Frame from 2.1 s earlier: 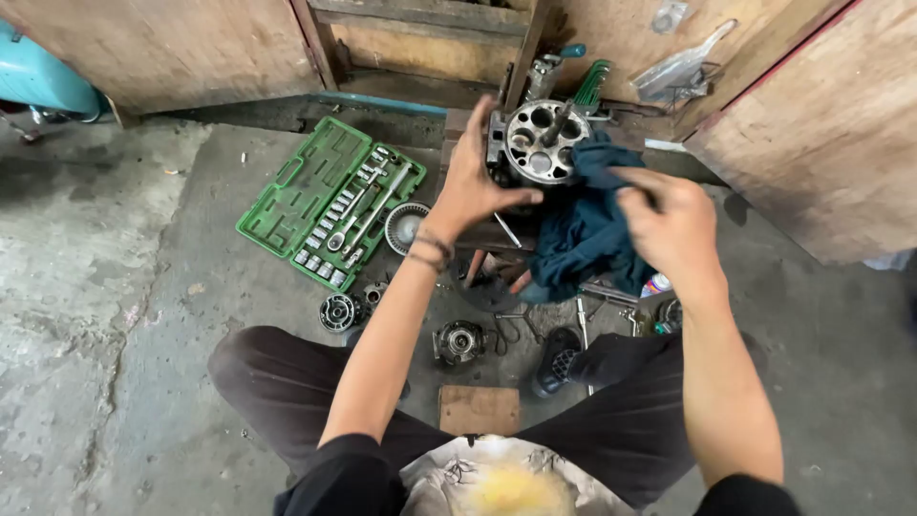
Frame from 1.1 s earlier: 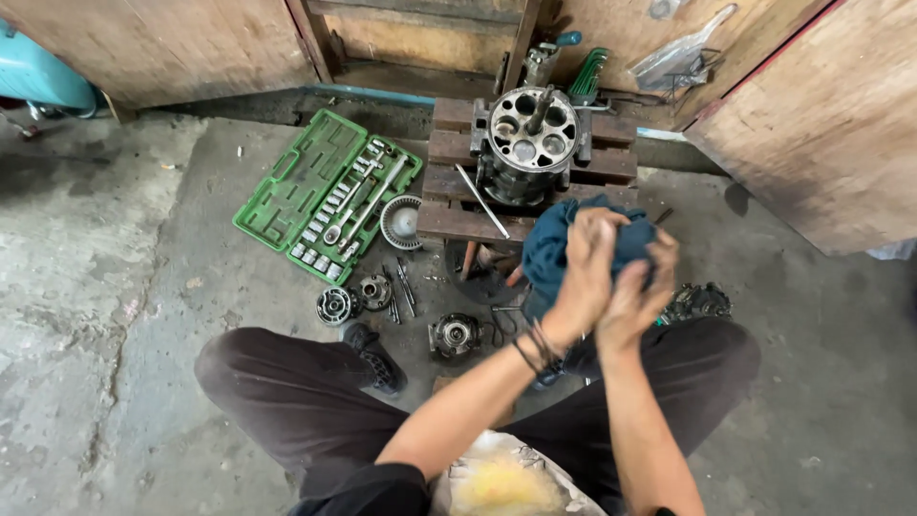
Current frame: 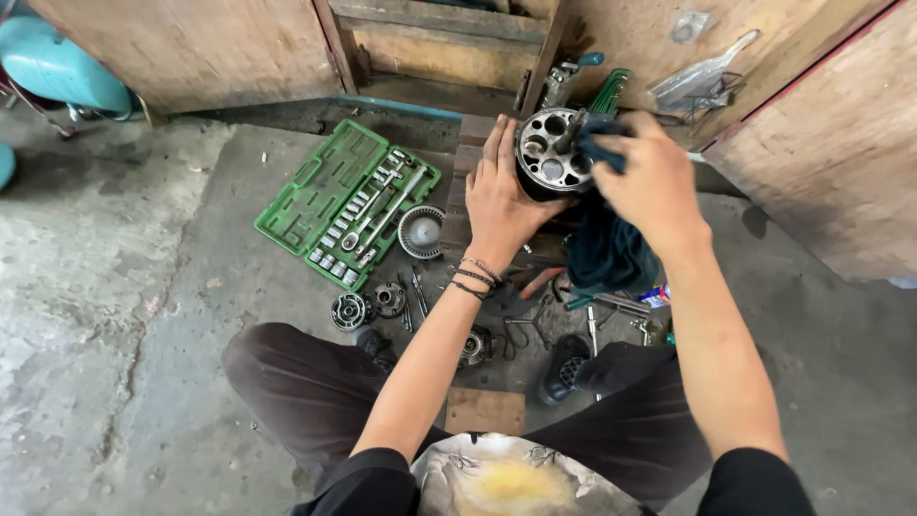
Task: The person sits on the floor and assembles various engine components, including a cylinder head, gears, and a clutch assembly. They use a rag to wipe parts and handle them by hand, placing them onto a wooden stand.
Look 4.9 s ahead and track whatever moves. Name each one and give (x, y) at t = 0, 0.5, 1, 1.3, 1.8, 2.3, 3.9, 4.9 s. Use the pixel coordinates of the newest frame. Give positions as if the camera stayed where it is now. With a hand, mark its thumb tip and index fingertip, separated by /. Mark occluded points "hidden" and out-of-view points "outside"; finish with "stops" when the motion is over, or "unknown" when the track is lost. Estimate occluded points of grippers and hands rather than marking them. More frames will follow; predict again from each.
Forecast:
dark teal rag: (609, 236) (607, 259) stops
left hand: (572, 198)/(513, 119) (513, 225)/(466, 161) (500, 227)/(475, 180) (469, 238)/(449, 198) (370, 237)/(356, 223) (389, 285)/(378, 278) (392, 348)/(368, 336) (359, 326)/(347, 327)
right hand: (599, 171)/(597, 150) (602, 221)/(619, 188) (605, 218)/(621, 160) (610, 218)/(631, 169) (600, 217)/(614, 192) (603, 227)/(618, 202) unknown

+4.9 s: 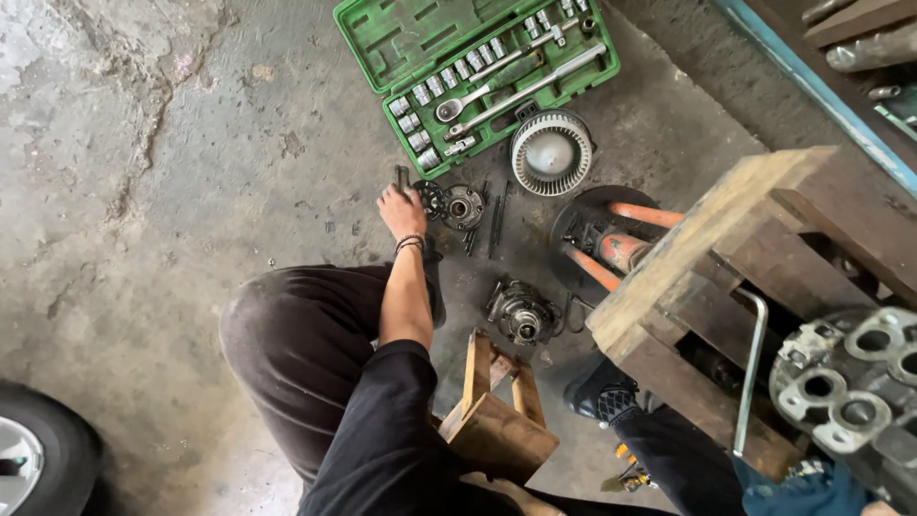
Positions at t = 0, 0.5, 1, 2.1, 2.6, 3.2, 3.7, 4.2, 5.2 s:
round silver grooved end cover: (424, 199) (422, 153) (497, 320) (557, 297) (552, 289) (551, 306) (566, 470) outside outside
dark round valve plate: hidden hidden (424, 197) (436, 160) (446, 172) (442, 139) (549, 242) (581, 445) (585, 356)
left hand: (409, 189)/(396, 183) (379, 142)/(399, 140) (478, 172)/(497, 212) (442, 183)/(413, 150) (440, 180)/(424, 146) (447, 138)/(434, 131) (531, 267)/(534, 199) (571, 458)/(589, 362) (556, 361)/(569, 292)

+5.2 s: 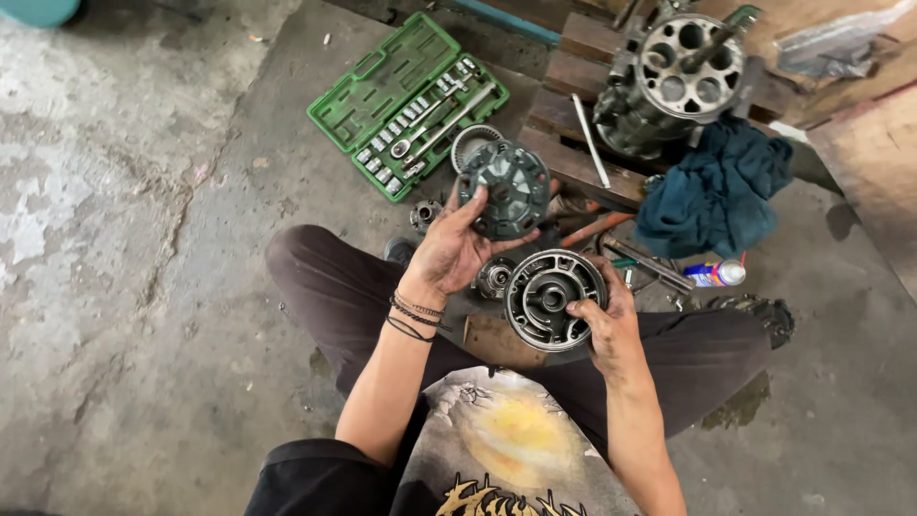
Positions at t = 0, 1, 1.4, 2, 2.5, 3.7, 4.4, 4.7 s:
metal compressor cylinder block with shaft: (671, 83) (671, 83) (671, 83) (671, 83) (671, 83) (647, 94) (639, 80) (639, 72)
round silver grooved end cover: (555, 298) (788, 208) (611, 255) (542, 284) (518, 281) (505, 269) (510, 240) (507, 243)
dark round valve plate: (503, 189) (502, 192) (509, 203) (511, 208) (486, 209) (475, 198) (478, 169) (479, 171)
left hand: (484, 190)/(483, 161) (489, 203)/(484, 166) (508, 214)/(486, 183) (531, 251)/(490, 197) (497, 263)/(466, 211) (480, 251)/(463, 200) (484, 222)/(461, 175) (484, 223)/(460, 175)
right hand: (563, 309)/(571, 262) (795, 233)/(836, 203) (622, 267)/(651, 225) (553, 297)/(572, 246) (549, 269)/(564, 230) (618, 159)/(663, 83) (599, 140)/(642, 70) (600, 115)/(651, 51)

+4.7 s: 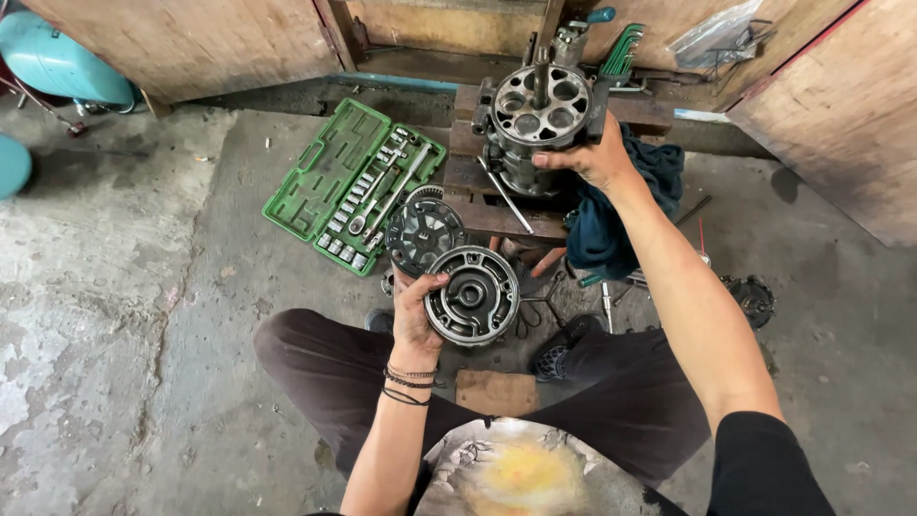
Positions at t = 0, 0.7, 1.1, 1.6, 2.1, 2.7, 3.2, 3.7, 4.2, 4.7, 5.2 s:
metal compressor cylinder block with shaft: (539, 120) (534, 124) (544, 122) (574, 107) (562, 112) (573, 115) (577, 129) (582, 124) (594, 122) (590, 125) (572, 130)
round silver grooved end cover: (470, 295) (466, 299) (464, 298) (450, 300) (435, 307) (439, 308) (432, 318) (435, 317) (434, 315) (435, 307) (451, 305)
dark round valve plate: (426, 236) (418, 243) (417, 241) (403, 245) (388, 254) (393, 256) (384, 267) (389, 264) (384, 262) (385, 253) (395, 250)
left hand: (442, 283)/(411, 244) (434, 287)/(408, 252) (434, 286)/(409, 253) (418, 288)/(394, 253) (399, 296)/(388, 266) (405, 298)/(392, 266) (401, 312)/(378, 278) (405, 307)/(385, 276) (395, 295)/(397, 274) (401, 296)/(389, 268) (411, 292)/(403, 262)
right hand: (516, 164)/(546, 100) (526, 162)/(538, 108) (539, 146)/(542, 107) (636, 151)/(614, 135) (661, 152)/(615, 147) (667, 162)/(610, 161) (612, 125)/(556, 117) (595, 151)/(547, 124) (616, 149)/(558, 118) (619, 162)/(557, 123) (597, 192)/(550, 164)

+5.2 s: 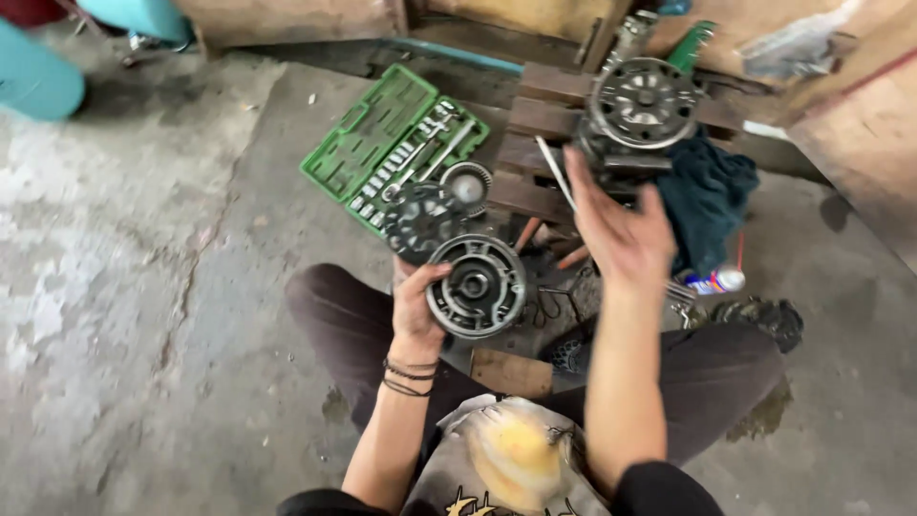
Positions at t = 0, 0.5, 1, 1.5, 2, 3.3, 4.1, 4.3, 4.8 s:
dark teal rag: (705, 201) (662, 207) (663, 201) (667, 198) (660, 211) (729, 181) (685, 187) (690, 189) (719, 207)
round silver grooved end cover: (474, 285) (512, 291) (516, 294) (517, 294) (518, 293) (501, 290) (528, 277) (544, 278) (594, 271)
dark round valve plate: (424, 222) (462, 215) (465, 218) (467, 218) (469, 215) (452, 219) (478, 202) (492, 201) (544, 184)
left hand: (436, 266)/(430, 235) (480, 276)/(453, 216) (484, 281)/(457, 216) (484, 280)/(458, 221) (487, 274)/(459, 226) (469, 274)/(447, 226) (497, 262)/(470, 202) (511, 260)/(486, 202) (570, 246)/(529, 188)
right hand: (644, 187)/(598, 151) (679, 166)/(713, 125) (714, 157)/(734, 148) (699, 166)/(744, 130) (644, 188)/(676, 147) (806, 161)/(807, 175) (697, 168)/(749, 107) (712, 169)/(762, 112) (604, 288)/(613, 240)

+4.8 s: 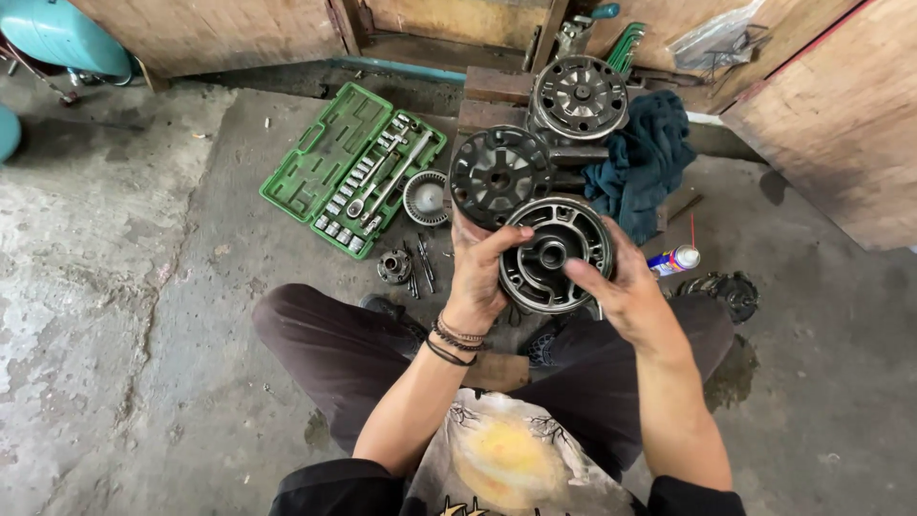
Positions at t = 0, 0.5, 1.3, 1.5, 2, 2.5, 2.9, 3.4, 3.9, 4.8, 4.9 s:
round silver grooved end cover: (555, 255) (596, 257) (690, 163) (663, 156) (695, 122) (602, 216) (519, 225) (478, 175) (483, 173) (495, 225) (498, 249)
dark round valve plate: (500, 178) (497, 179) (493, 193) (487, 198) (479, 200) (447, 199) (439, 207) (436, 217) (441, 221) (350, 230) (359, 233)
left hand: (530, 233)/(487, 184) (485, 198)/(471, 168) (484, 207)/(455, 170) (480, 212)/(452, 175) (472, 219)/(452, 182) (439, 215)/(411, 184) (400, 215)/(406, 188) (379, 222)/(416, 197) (387, 222)/(410, 212) (314, 226)/(320, 228) (327, 223)/(328, 230)
right hand: (565, 269)/(570, 226) (605, 249)/(608, 220) (712, 168)/(711, 161) (686, 155)/(711, 168) (724, 119)/(752, 103) (614, 191)/(634, 160) (517, 211)/(537, 189) (484, 179)/(507, 156) (473, 192)/(506, 153) (483, 238)/(506, 193) (490, 259)/(506, 210)

